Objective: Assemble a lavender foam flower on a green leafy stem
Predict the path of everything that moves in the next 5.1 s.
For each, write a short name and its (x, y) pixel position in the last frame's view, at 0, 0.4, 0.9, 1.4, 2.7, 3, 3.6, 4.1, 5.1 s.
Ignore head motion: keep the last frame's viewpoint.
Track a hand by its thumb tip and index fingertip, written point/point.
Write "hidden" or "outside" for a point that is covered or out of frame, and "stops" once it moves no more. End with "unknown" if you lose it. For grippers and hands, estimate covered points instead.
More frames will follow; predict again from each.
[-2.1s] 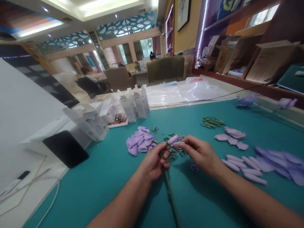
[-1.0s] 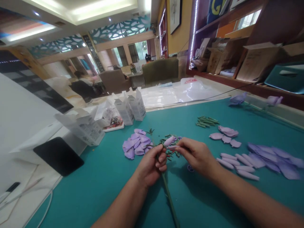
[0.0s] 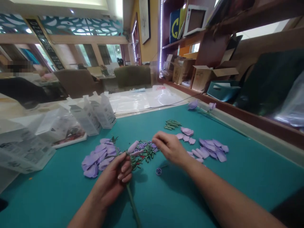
green leafy stem with lavender bud: (127, 184) (128, 183) (127, 184) (129, 187) (130, 192) stops
pale lavender foam petal: (137, 153) (137, 153) (137, 153) (140, 154) (146, 165) stops
pale lavender foam petal: hidden (187, 133) (188, 133) (178, 135) (147, 156) stops
left hand: (127, 154)/(128, 161) (128, 154)/(129, 161) (128, 154)/(128, 161) (128, 155)/(129, 162) (134, 160)/(135, 170) (135, 159)/(135, 170) (135, 160)/(135, 170) (135, 160)/(135, 169) (135, 161)/(133, 171)
right hand: (153, 140)/(154, 145) (193, 133)/(190, 134) (193, 141)/(189, 139) (179, 134)/(179, 136) (146, 152)/(147, 153) (145, 153)/(147, 154) stops

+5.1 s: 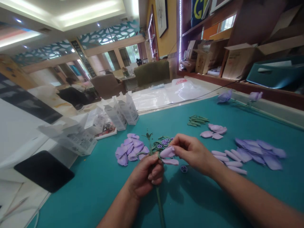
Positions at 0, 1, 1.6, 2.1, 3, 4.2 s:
green leafy stem with lavender bud: (157, 183) (147, 172) (146, 174) (145, 176) (149, 172) (153, 174)
pale lavender foam petal: (171, 161) (181, 182) (183, 187) (184, 192) (182, 180) (169, 157)
pale lavender foam petal: (171, 152) (174, 158) (175, 159) (176, 162) (173, 157) (166, 148)
left hand: (160, 155)/(159, 164) (159, 167)/(160, 182) (160, 171)/(160, 183) (159, 176)/(160, 185) (160, 165)/(158, 182) (159, 151)/(154, 163)
right hand: (170, 149)/(170, 150) (178, 153)/(177, 160) (180, 154)/(178, 160) (182, 156)/(179, 163) (176, 154)/(175, 161) (217, 134)/(213, 132)

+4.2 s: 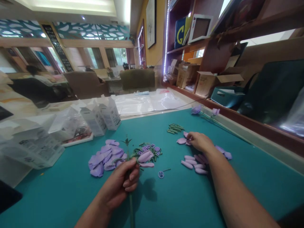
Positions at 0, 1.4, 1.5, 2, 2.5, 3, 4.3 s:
green leafy stem with lavender bud: (130, 184) (134, 196) (134, 199) (134, 200) (134, 201) (131, 201) (133, 205)
pale lavender foam petal: (147, 165) (155, 171) (156, 172) (156, 173) (156, 173) (155, 177) (156, 184)
pale lavender foam petal: (188, 141) (158, 152) (156, 156) (152, 161) (152, 162) (151, 162) (149, 170)
left hand: (139, 158)/(132, 172) (144, 165)/(144, 173) (145, 166)/(145, 174) (146, 168)/(146, 175) (145, 167)/(145, 176) (143, 170)/(142, 178) (146, 174)/(145, 184)
right hand: (190, 141)/(187, 140) (161, 151)/(157, 152) (160, 153)/(156, 156) (158, 155)/(156, 160) (158, 155)/(156, 161) (159, 156)/(154, 160) (158, 161)/(152, 173)

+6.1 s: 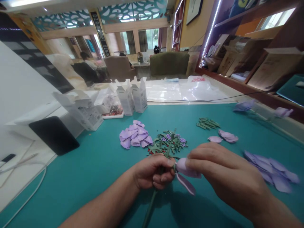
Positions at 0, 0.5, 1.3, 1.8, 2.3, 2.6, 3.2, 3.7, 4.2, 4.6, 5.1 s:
green leafy stem with lavender bud: (156, 187) (156, 188) (157, 191) (157, 181) (160, 178) (160, 178) (159, 175) stops
pale lavender foam petal: (186, 184) (186, 187) (186, 196) (174, 175) (176, 170) (176, 169) hidden hidden hidden hidden hidden
pale lavender foam petal: (183, 165) (183, 167) (181, 173) (170, 155) (171, 157) (170, 157) hidden hidden hidden hidden hidden
left hand: (173, 166)/(172, 172) (174, 167)/(170, 172) (175, 173)/(169, 177) (164, 157)/(168, 165) (164, 155)/(164, 168) (162, 156)/(163, 168) (161, 151)/(159, 165) (161, 152)/(157, 167) (161, 152)/(162, 167) (162, 153)/(162, 167) (161, 154)/(159, 166)
right hand: (199, 163)/(186, 168) (197, 167)/(184, 175) (192, 175)/(183, 186) (187, 184)/(183, 144) (169, 179)/(171, 149) (173, 178)/(172, 151) (179, 166)/(172, 145) (183, 164)/(173, 149) (178, 181)/(174, 149) (178, 173)/(174, 154) (184, 156)/(174, 144)

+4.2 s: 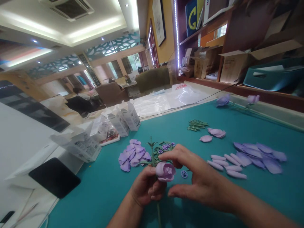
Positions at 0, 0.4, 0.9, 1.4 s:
right hand: (170, 191)/(159, 162) (168, 183)/(160, 166) (168, 166)/(161, 157) (166, 166)/(161, 154)

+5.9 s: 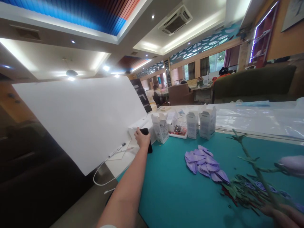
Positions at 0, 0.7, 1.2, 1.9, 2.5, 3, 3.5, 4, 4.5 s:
green leafy stem with lavender bud: hidden hidden hidden (261, 192) (253, 178) (261, 190) (247, 184) (222, 162) (197, 150)
left hand: (148, 134)/(138, 127) (149, 134)/(138, 128) (169, 135)/(169, 134) (258, 167)/(264, 175) (271, 179)/(258, 166) (289, 189)/(267, 176) (275, 176)/(260, 173) (240, 157)/(235, 161) (203, 146)/(204, 145)

